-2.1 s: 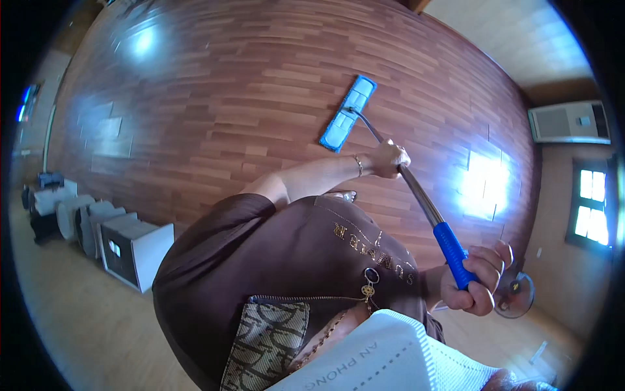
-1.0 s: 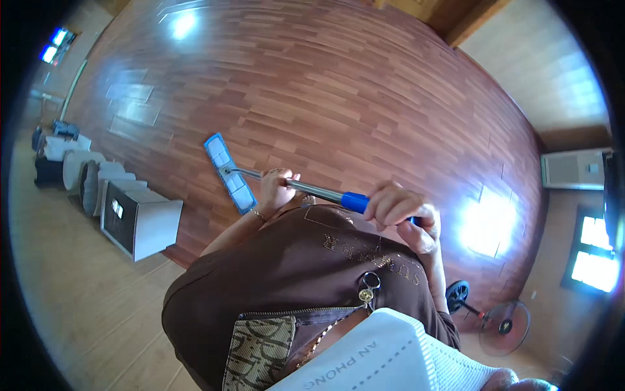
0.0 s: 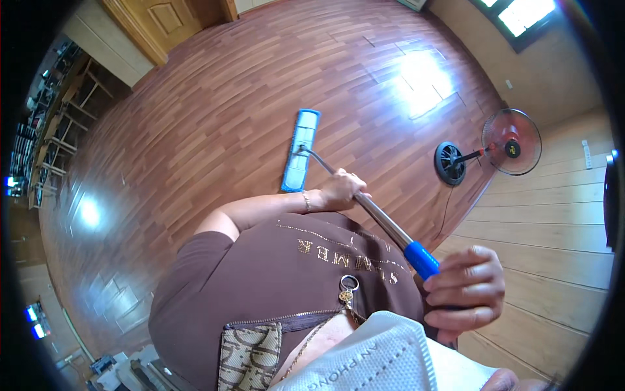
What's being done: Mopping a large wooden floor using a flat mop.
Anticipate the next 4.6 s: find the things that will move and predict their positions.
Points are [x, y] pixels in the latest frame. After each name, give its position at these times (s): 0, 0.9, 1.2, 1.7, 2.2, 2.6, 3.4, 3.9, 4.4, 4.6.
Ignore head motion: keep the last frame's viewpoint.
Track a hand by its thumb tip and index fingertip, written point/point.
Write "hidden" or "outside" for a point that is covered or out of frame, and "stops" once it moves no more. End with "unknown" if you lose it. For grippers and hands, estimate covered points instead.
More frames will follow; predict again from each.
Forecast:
blue flat mop with metal handle: [330, 169] [367, 140] [330, 120] [248, 139] [206, 183] [219, 176] [357, 130] [340, 82] [249, 74] [216, 98]
left hand: [369, 199]/[356, 197] [384, 178]/[384, 176] [352, 148]/[355, 145] [284, 144]/[277, 147] [239, 175]/[234, 182] [256, 168]/[249, 176] [383, 174]/[384, 172] [360, 118]/[366, 116] [268, 92]/[261, 97] [247, 107]/[239, 114]
right hand: [431, 340]/[433, 315] [396, 262]/[412, 242] [386, 202]/[395, 198] [335, 178]/[330, 170] [299, 191]/[298, 186] [335, 167]/[337, 163] [417, 261]/[419, 247] [402, 145]/[406, 138] [328, 73]/[326, 69] [302, 89]/[302, 85]

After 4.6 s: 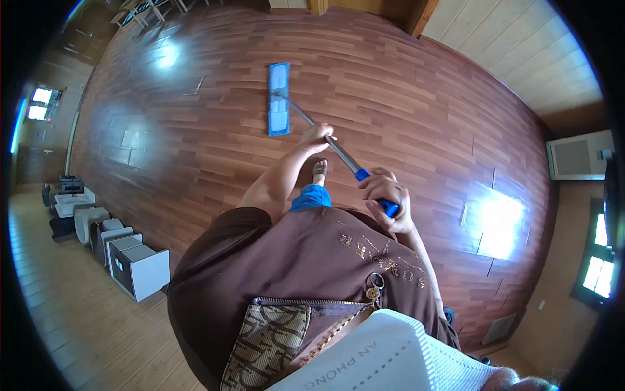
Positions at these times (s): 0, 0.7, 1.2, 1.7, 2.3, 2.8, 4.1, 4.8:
blue flat mop with metal handle: [309, 119] [268, 143] [371, 135] [425, 184] [431, 173] [419, 155] [383, 52] [282, 102]
left hand: [335, 140]/[324, 139] [301, 149]/[290, 155] [389, 171]/[378, 167] [406, 221]/[412, 212] [363, 226]/[413, 219] [349, 170]/[355, 156] [373, 84]/[374, 76] [344, 159]/[340, 152]
right hand: [369, 205]/[372, 204] [360, 202]/[365, 201] [403, 280]/[417, 275] [358, 285]/[375, 275] [396, 180]/[406, 182] [396, 164]/[401, 163] [363, 86]/[362, 81] [285, 155]/[275, 151]

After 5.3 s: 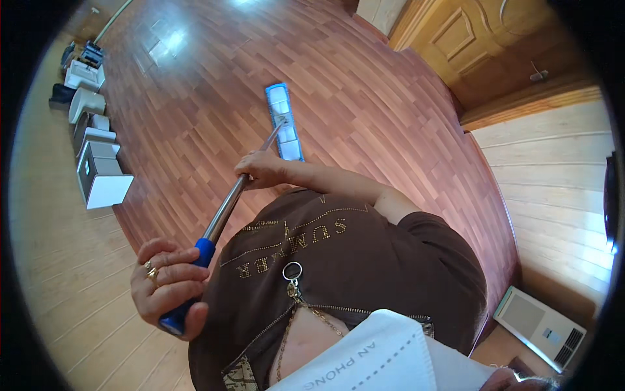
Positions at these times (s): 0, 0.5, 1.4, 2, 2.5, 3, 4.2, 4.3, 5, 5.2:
blue flat mop with metal handle: [268, 143] [352, 137] [396, 213] [411, 128] [358, 63] [287, 75] [266, 113] [270, 107] [340, 44] [338, 39]
left hand: [208, 298]/[200, 284] [241, 208]/[246, 197] [331, 172]/[333, 169] [340, 118]/[344, 114] [320, 112]/[317, 103] [293, 154]/[281, 146] [315, 227]/[290, 226] [313, 216]/[290, 214] [284, 65]/[277, 58] [258, 31]/[258, 29]
right hand: [245, 189]/[247, 180] [317, 155]/[320, 150] [370, 200]/[374, 200] [378, 137]/[384, 139] [339, 92]/[341, 89] [281, 122]/[283, 117] [273, 164]/[274, 160] [273, 157]/[275, 153] [315, 72]/[317, 76] [318, 74]/[325, 75]

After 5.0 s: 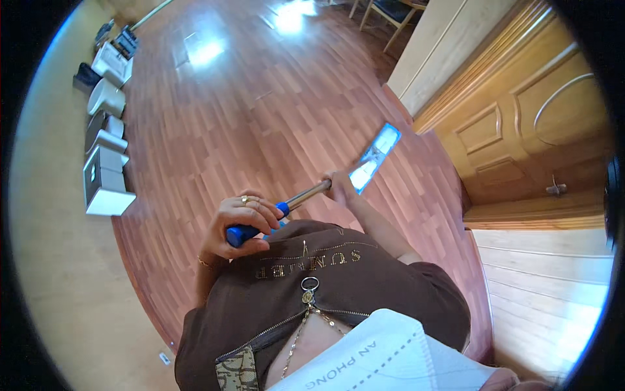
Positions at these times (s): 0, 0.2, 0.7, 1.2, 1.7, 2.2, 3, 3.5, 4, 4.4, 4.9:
blue flat mop with metal handle: [350, 172] [349, 164] [343, 162] [337, 136] [311, 96] [226, 155] [214, 195] [263, 101] [328, 76] [293, 80] [207, 131]
left hand: [271, 249]/[267, 235] [251, 187]/[252, 176] [247, 112]/[248, 114] [246, 133]/[245, 129] [278, 139]/[274, 138] [233, 240]/[221, 236] [235, 324]/[213, 313] [209, 163]/[204, 158] [300, 118]/[298, 114] [288, 125]/[287, 122] [228, 157]/[224, 157]
right hand: [321, 177]/[323, 182] [325, 178]/[331, 181] [321, 178]/[331, 179] [319, 158]/[324, 157] [306, 125]/[308, 123] [240, 203]/[239, 200] [234, 242]/[236, 239] [258, 146]/[260, 145] [316, 108]/[322, 105] [295, 107]/[297, 106] [227, 156]/[225, 157]

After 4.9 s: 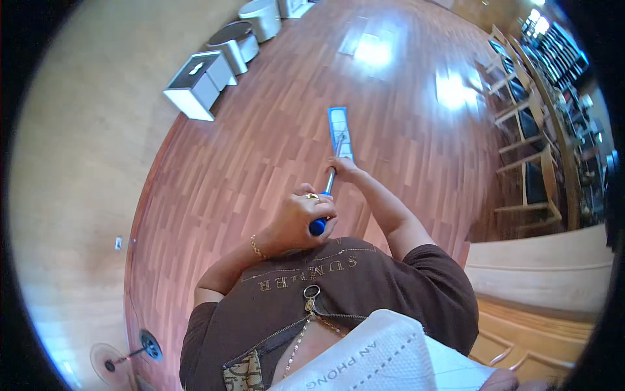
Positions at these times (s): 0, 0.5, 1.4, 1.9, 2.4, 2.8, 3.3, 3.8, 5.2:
blue flat mop with metal handle: [338, 152] [260, 222] [349, 195] [388, 215] [392, 304] [351, 367] [310, 372] [345, 342] [348, 315]
left hand: [333, 220]/[331, 217] [293, 278]/[275, 279] [266, 262]/[258, 254] [309, 232]/[308, 224] [316, 293]/[323, 287] [326, 343]/[331, 341] [315, 348]/[320, 348] [286, 339]/[292, 332] [317, 341]/[323, 337]
right hand: [329, 174]/[327, 173] [266, 234]/[248, 223] [320, 214]/[326, 209] [365, 213]/[369, 212] [378, 280]/[379, 283] [356, 340]/[353, 346] [325, 345]/[328, 350] [345, 313]/[350, 315] [223, 385]/outside

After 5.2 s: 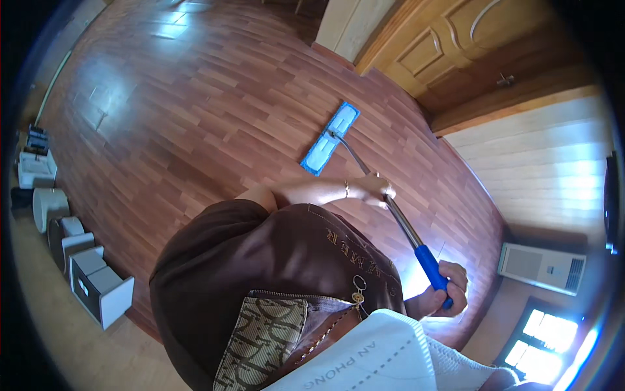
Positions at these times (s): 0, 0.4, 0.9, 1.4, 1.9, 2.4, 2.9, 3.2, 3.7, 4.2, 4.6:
blue flat mop with metal handle: [364, 168] [315, 123] [237, 132] [207, 187] [224, 196] [302, 163] [372, 216] [353, 288] [275, 253] [213, 210] [164, 227]
left hand: [384, 208]/[381, 201] [343, 143]/[337, 140] [270, 136]/[264, 136] [244, 179]/[238, 175] [257, 199]/[255, 199] [320, 192]/[312, 190] [363, 249]/[364, 247] [356, 318]/[353, 310] [309, 269]/[301, 261] [255, 208]/[242, 209] [207, 215]/[194, 220]
right hand: [441, 297]/[453, 286] [394, 196]/[406, 192] [319, 170]/[323, 158] [320, 193]/[312, 178] [368, 255]/[373, 255] [380, 306]/[390, 304] [388, 377]/[411, 374] outside outside [300, 327]/[303, 322] [242, 338]/[243, 337]

